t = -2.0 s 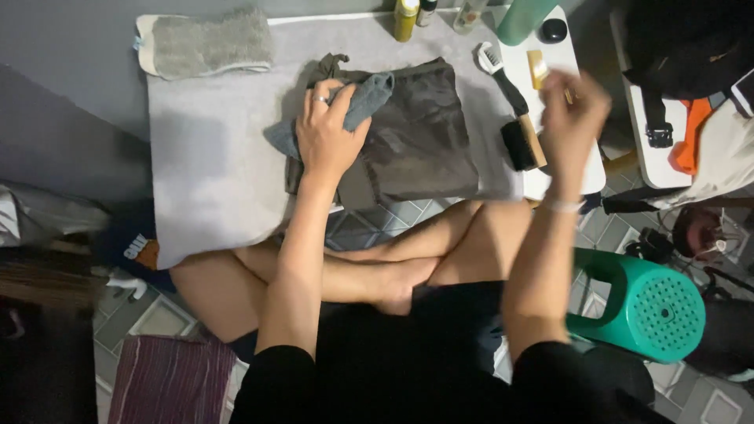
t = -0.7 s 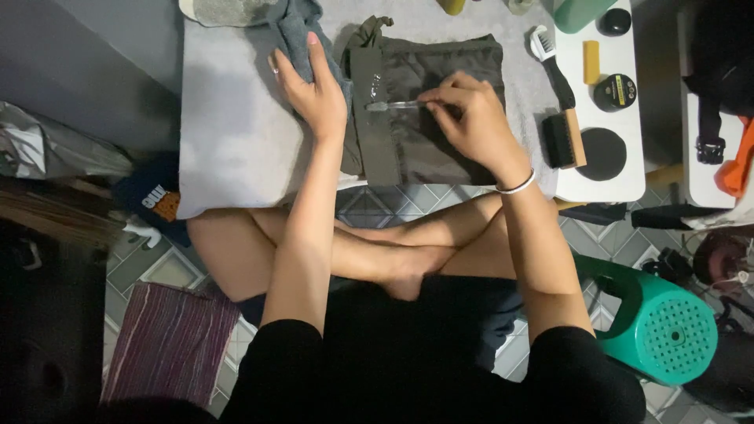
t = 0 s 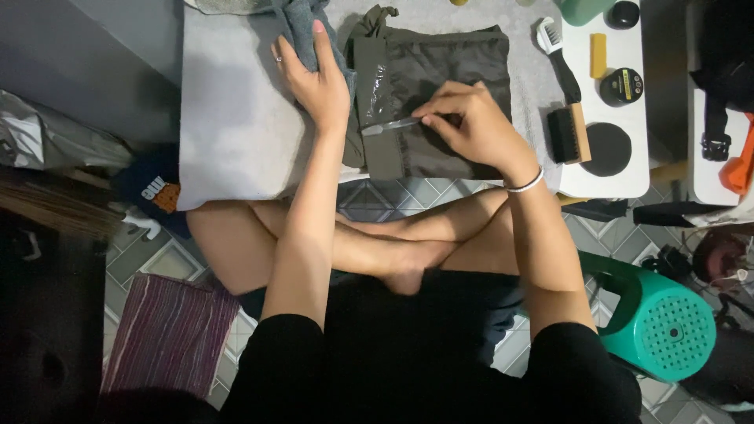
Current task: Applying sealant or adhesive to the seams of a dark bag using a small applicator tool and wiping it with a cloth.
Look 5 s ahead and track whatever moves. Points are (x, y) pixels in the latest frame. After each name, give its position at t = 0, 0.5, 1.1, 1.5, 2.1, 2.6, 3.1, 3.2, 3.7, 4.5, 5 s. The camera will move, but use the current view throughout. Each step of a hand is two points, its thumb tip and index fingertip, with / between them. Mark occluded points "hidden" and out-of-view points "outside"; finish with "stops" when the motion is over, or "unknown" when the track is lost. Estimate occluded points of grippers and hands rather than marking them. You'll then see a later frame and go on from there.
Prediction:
clear toothbrush-like applicator: (398, 124) (408, 124) (418, 121) (423, 114) (394, 125) (405, 110) (408, 107) (415, 96) (418, 62) (393, 57) (376, 55)
right hand: (423, 118)/(412, 117) (435, 110)/(426, 112) (449, 107)/(440, 108) (450, 114)/(441, 114) (430, 115)/(415, 111) (438, 115)/(428, 114) (439, 105)/(431, 103) (439, 103)/(431, 99) (443, 76)/(426, 63) (420, 62)/(403, 52) (414, 57)/(396, 46)

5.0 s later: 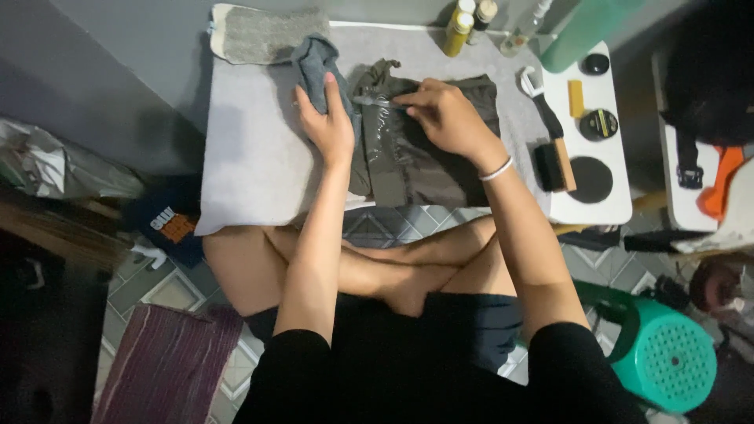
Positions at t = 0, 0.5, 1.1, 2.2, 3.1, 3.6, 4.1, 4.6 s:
blue-gray cloth: (320, 75) (322, 76) (319, 80) (435, 147) (308, 74) (383, 105) stops
clear toothbrush-like applicator: (385, 102) (399, 111) (404, 116) (522, 144) (509, 108) (540, 116) (548, 120) (551, 147)
left hand: (329, 80)/(303, 80) (329, 81)/(302, 80) (328, 82)/(298, 85) (462, 162)/(468, 132) (319, 75)/(303, 50) (396, 110)/(394, 84) stops
right hand: (417, 104)/(402, 95) (420, 126)/(405, 115) (425, 131)/(408, 123) (518, 136)/(532, 118) (506, 138)/(518, 116) (527, 140)/(535, 127) (535, 139)/(535, 135) (548, 123)/(538, 129)

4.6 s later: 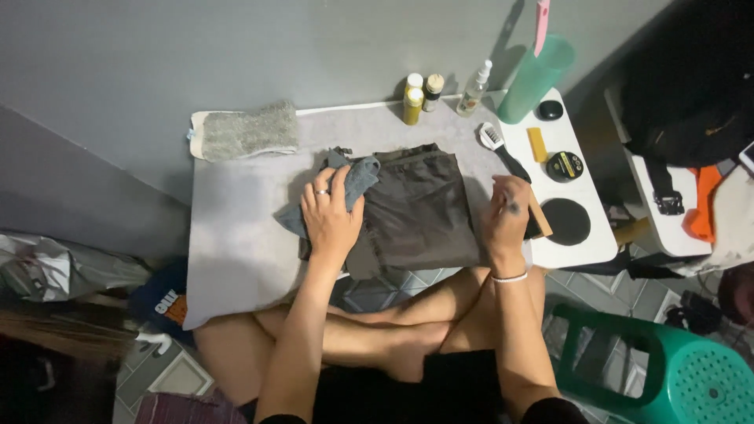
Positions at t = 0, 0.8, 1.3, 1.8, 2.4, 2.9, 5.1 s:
clear toothbrush-like applicator: (511, 203) (486, 192) (517, 187) (494, 199) (501, 179) (502, 189) hidden
right hand: (503, 180)/(495, 187) (486, 184)/(487, 185) (492, 187)/(492, 191) (481, 191)/(486, 194) stops

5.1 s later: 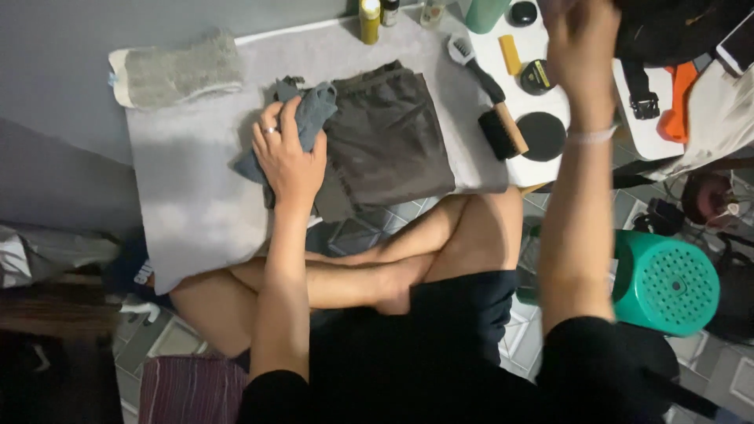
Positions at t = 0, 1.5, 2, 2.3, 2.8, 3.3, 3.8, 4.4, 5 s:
clear toothbrush-like applicator: hidden (422, 179) (407, 180) (386, 194) (358, 195) (445, 170) (454, 169) (455, 172) (454, 164)

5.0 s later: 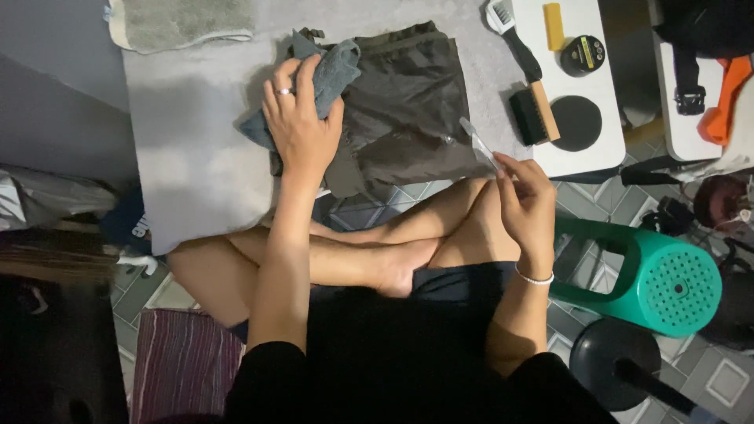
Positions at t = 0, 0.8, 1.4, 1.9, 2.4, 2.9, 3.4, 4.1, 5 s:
clear toothbrush-like applicator: (482, 146) (455, 146) (395, 175) (397, 171) (402, 167) (425, 154) (419, 167) (413, 174) (420, 169)
right hand: (501, 172)/(493, 156) (482, 171)/(472, 155) (433, 193)/(418, 176) (427, 191)/(413, 176) (423, 195)/(408, 175) (443, 194)/(429, 174) (451, 190)/(437, 170) (444, 198)/(430, 181) (447, 199)/(436, 179)

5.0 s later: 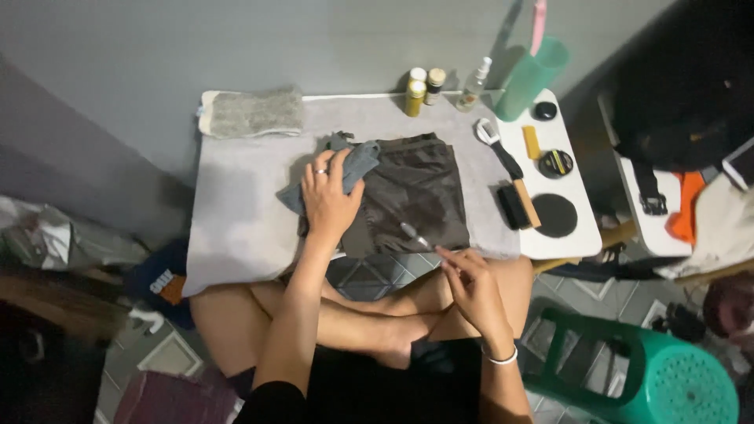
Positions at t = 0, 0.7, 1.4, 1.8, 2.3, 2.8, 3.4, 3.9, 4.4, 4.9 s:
clear toothbrush-like applicator: (421, 239) (422, 239) (402, 247) (432, 246) (453, 245) (467, 247) (468, 237) (447, 243) (439, 242) (414, 242)
right hand: (442, 266)/(434, 249) (442, 263)/(433, 247) (424, 268)/(412, 254) (453, 267)/(444, 253) (478, 262)/(470, 249) (494, 265)/(486, 251) (484, 259)/(478, 245) (472, 259)/(464, 247) (465, 255)/(455, 247) (437, 259)/(430, 245)

